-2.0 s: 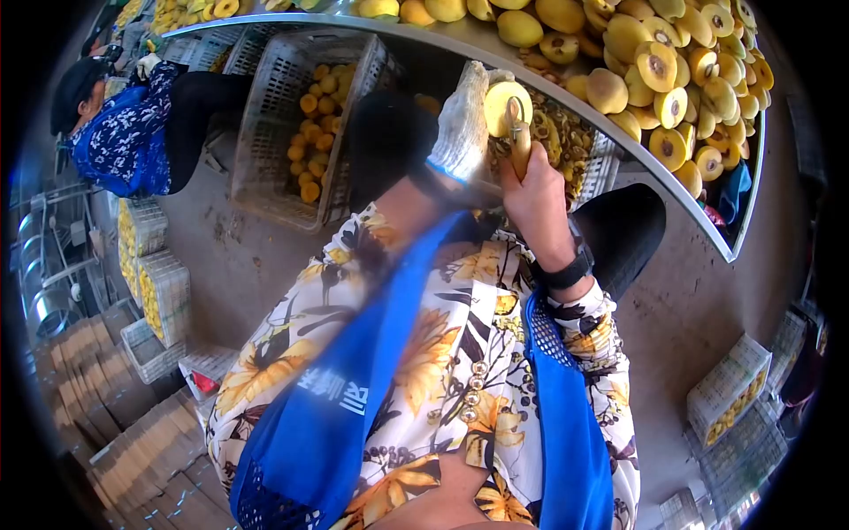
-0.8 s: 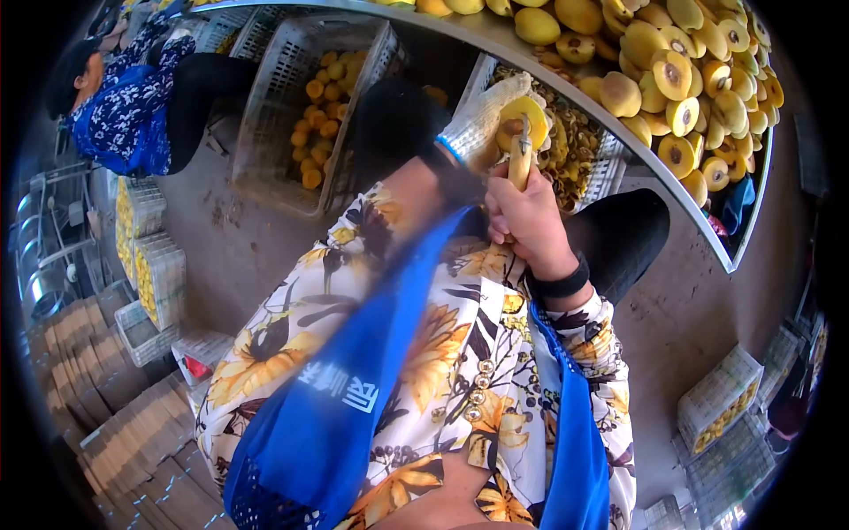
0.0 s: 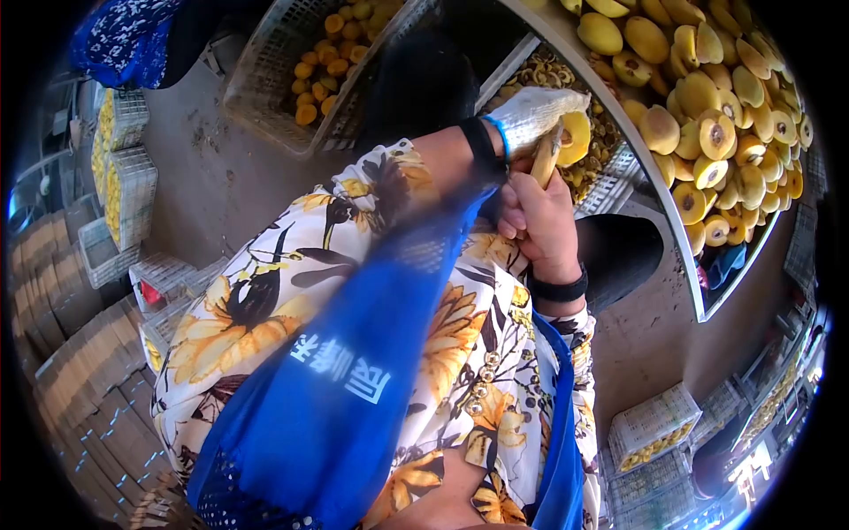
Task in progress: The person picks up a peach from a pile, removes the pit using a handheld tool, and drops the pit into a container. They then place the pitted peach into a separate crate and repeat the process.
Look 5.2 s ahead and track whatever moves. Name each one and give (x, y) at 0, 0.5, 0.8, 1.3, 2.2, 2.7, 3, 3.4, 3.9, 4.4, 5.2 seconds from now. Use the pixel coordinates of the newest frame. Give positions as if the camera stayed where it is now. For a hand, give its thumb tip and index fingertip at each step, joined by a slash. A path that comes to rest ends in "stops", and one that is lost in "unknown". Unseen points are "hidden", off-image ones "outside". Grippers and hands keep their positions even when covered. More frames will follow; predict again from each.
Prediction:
wooden-handled pitting tool: (545, 156) (530, 116) (525, 141) (451, 25) (467, 61) (480, 75) (488, 88) (489, 99) (521, 113) (532, 171) hidden
yellow peach half: (570, 138) (529, 61) (300, 9) outside (461, 14) (481, 36) (491, 46) (506, 59) (521, 50) hidden hidden
yellow peach half: (458, 62) (458, 62) (458, 62) (458, 62) (458, 62) (458, 62) (458, 62) (458, 62) (458, 62) (458, 62) (444, 74)
left hand: (585, 106)/(588, 115) (501, 14)/(529, 37) outside outside outside outside/(481, 4) (488, 25)/(490, 11) (497, 4)/(516, 23) (501, 6)/(526, 20) (349, 14)/(344, 12) (424, 47)/(430, 43)
right hand: (515, 176)/(517, 169) (505, 126)/(515, 124) (510, 147)/(530, 137) (429, 46)/(447, 39) (448, 87)/(468, 88) (462, 97)/(479, 93) (472, 107)/(478, 110) (464, 131)/(465, 130) (488, 153)/(484, 129) (517, 188)/(530, 181) (472, 160)/(493, 158)

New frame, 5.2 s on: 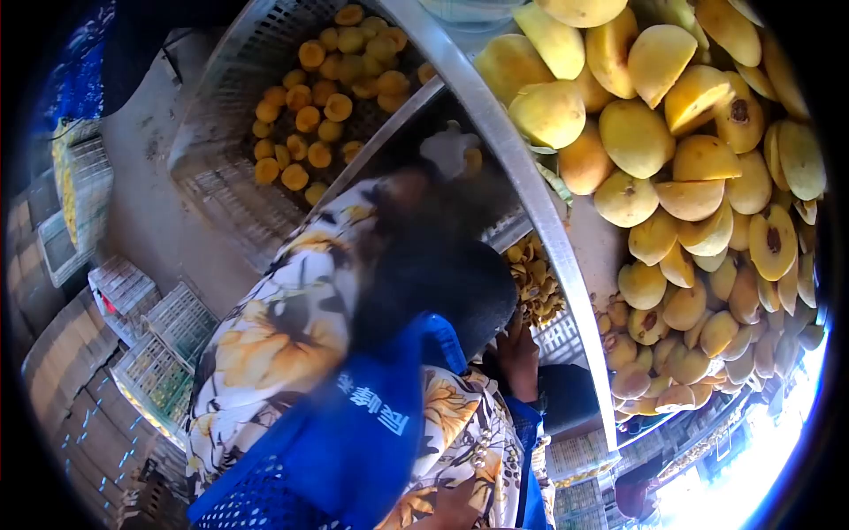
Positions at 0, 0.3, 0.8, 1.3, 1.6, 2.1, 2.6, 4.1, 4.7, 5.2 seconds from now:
wooden-handled pitting tool: hidden hidden hidden hidden hidden hidden hidden (627, 416) (583, 380) (582, 372)
yellow peach half: (471, 160) (387, 176) hidden hidden hidden hidden hidden hidden hidden hidden
yellow peach half: hidden hidden hidden hidden hidden hidden hidden (623, 405) (598, 381) (603, 380)
left hand: (469, 152)/(475, 141) (386, 177)/(377, 142) (298, 247)/(292, 235) (327, 237)/(319, 230) (332, 243)/(325, 240) (386, 246)/(367, 241) (413, 232)/(387, 221) (615, 461)/(642, 422) (607, 380)/(614, 365) (600, 388)/(614, 368)
right hand: (501, 334)/(515, 326) (509, 333)/(524, 323) (465, 346)/(462, 332) (494, 354)/(491, 341) (519, 363)/(519, 351) (511, 370)/(515, 357) (517, 354)/(523, 343) (622, 412)/(623, 398) (564, 388)/(576, 382) (566, 378)/(572, 377)

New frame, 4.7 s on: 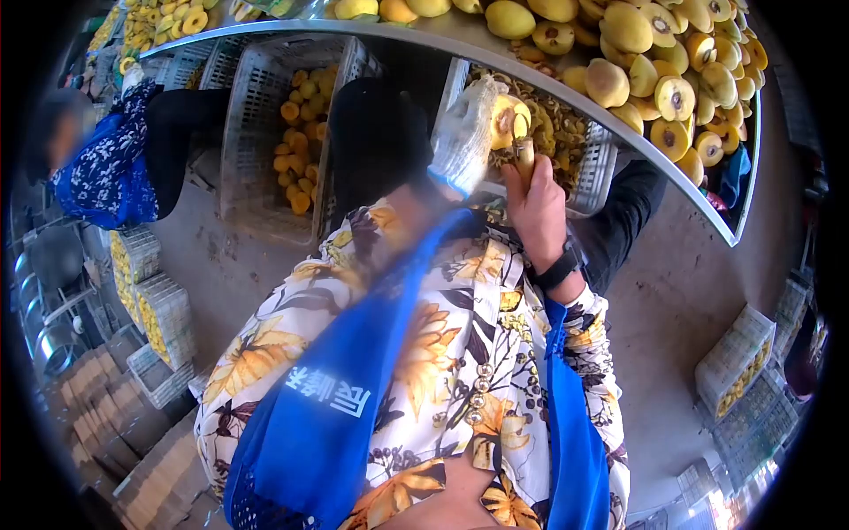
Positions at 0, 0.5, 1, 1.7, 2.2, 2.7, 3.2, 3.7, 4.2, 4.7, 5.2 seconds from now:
wooden-handled pitting tool: (524, 151) (526, 152) (512, 158) (493, 164) (512, 170) (503, 165) (552, 144) (533, 130) (569, 130) (578, 135) (535, 120)
yellow peach half: (508, 121) (524, 122) (518, 124) (511, 132) (461, 80) hidden hidden hidden hidden hidden hidden
yellow peach half: (509, 19) (509, 19) (509, 19) (509, 19) (509, 19) (509, 19) (504, 14) (515, 98) (522, 123) (509, 152) (514, 99)
left hand: (499, 104)/(502, 92) (530, 131)/(519, 101) (510, 115)/(508, 96) (509, 81)/(518, 98) (409, 45)/(447, 57) (495, 24)/(486, 6) outside/(517, 9) (501, 61)/(529, 75) (522, 76)/(538, 95) (535, 120)/(545, 126) (489, 58)/(514, 66)
right hand: (506, 172)/(527, 164) (510, 167)/(528, 169) (494, 178)/(504, 171) (476, 194)/(473, 184) (501, 181)/(513, 183) (492, 180)/(506, 175) (532, 159)/(548, 144) (518, 152)/(535, 142) (526, 145)/(560, 129) (554, 150)/(563, 126) (520, 124)/(535, 122)

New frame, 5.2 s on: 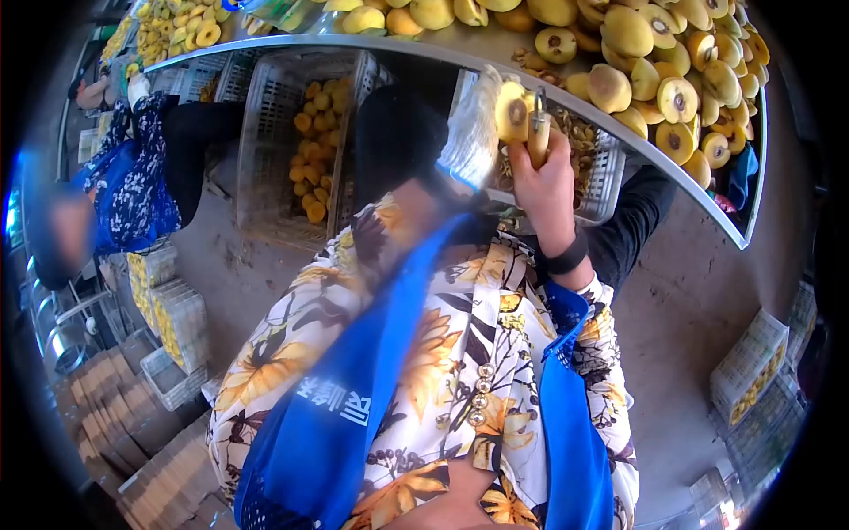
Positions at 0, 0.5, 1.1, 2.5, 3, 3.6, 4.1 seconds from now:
wooden-handled pitting tool: (537, 132) (532, 146) (521, 152) (514, 171) (538, 147) (539, 120) (529, 124)
yellow peach half: hidden hidden hidden hidden outside (506, 86) (525, 92)
left hand: (489, 73)/(514, 79) (516, 100)/(519, 88) (515, 96)/(516, 81) (323, 55)/(308, 40) outside (490, 74)/(501, 59) (504, 78)/(515, 69)
right hand: (522, 137)/(537, 134) (520, 166)/(534, 162) (501, 177)/(501, 170) (502, 185)/(513, 175) (514, 165)/(532, 143) (516, 130)/(542, 128) (513, 147)/(528, 144)

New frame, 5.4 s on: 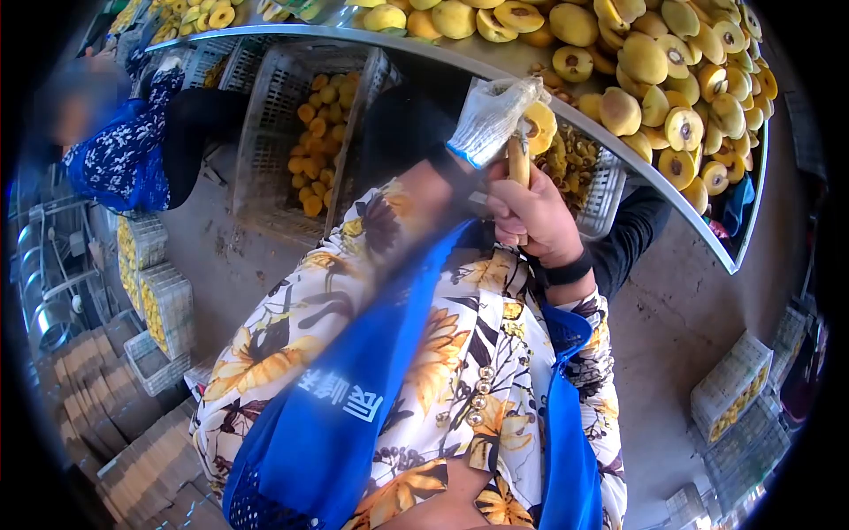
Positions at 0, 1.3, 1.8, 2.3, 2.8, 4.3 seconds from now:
wooden-handled pitting tool: (519, 162) (517, 124) (544, 162) (589, 126) (591, 142) (529, 159)
yellow peach half: (536, 127) (417, 95) hidden hidden hidden hidden
yellow peach half: hidden hidden hidden (552, 105) (559, 130) (532, 122)
left hand: (529, 84)/(538, 92) (398, 80)/(399, 73) (529, 24)/(536, 10) (540, 122)/(562, 94) (546, 141)/(561, 109) (528, 110)/(527, 90)
right hand: (499, 189)/(498, 177) (507, 138)/(519, 142) (531, 172)/(543, 168) (569, 119)/(548, 117) (571, 136)/(564, 128) (513, 180)/(523, 173)

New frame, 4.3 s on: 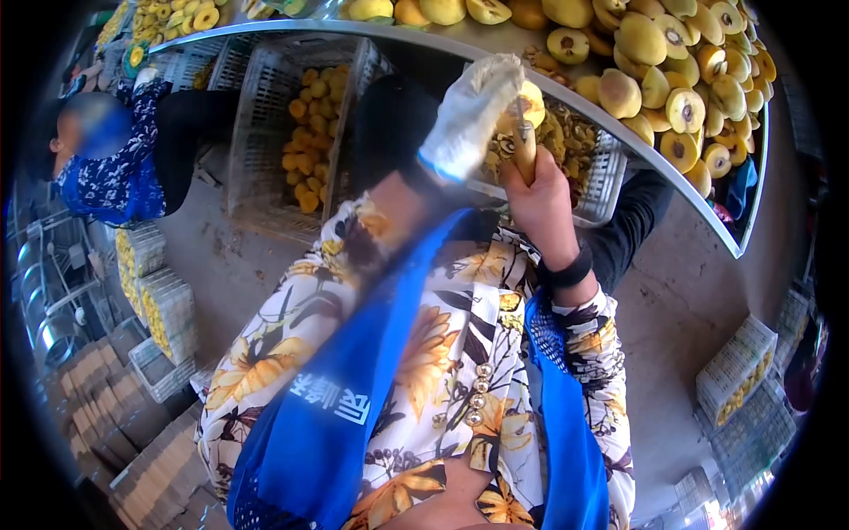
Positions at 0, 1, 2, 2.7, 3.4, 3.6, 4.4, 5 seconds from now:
wooden-handled pitting tool: (524, 146) (520, 151) (596, 89) (579, 102) (542, 122) (535, 123) (524, 129) (517, 140)
yellow peach half: (487, 9) (487, 9) (545, 64) (537, 119) (502, 86) (514, 94) (517, 99) (516, 105)
left hand: (520, 94)/(518, 73) (340, 33)/(332, 36) (522, 63)/(536, 36) (532, 88)/(543, 83) (484, 61)/(496, 58) (494, 64)/(509, 65) (521, 90)/(514, 63) (524, 92)/(528, 80)
right hand: (508, 168)/(519, 161) (500, 172)/(499, 170) (564, 87)/(542, 97) (548, 114)/(554, 104) (521, 136)/(541, 132) (516, 141)/(533, 144) (517, 153)/(528, 151) (509, 160)/(518, 151)

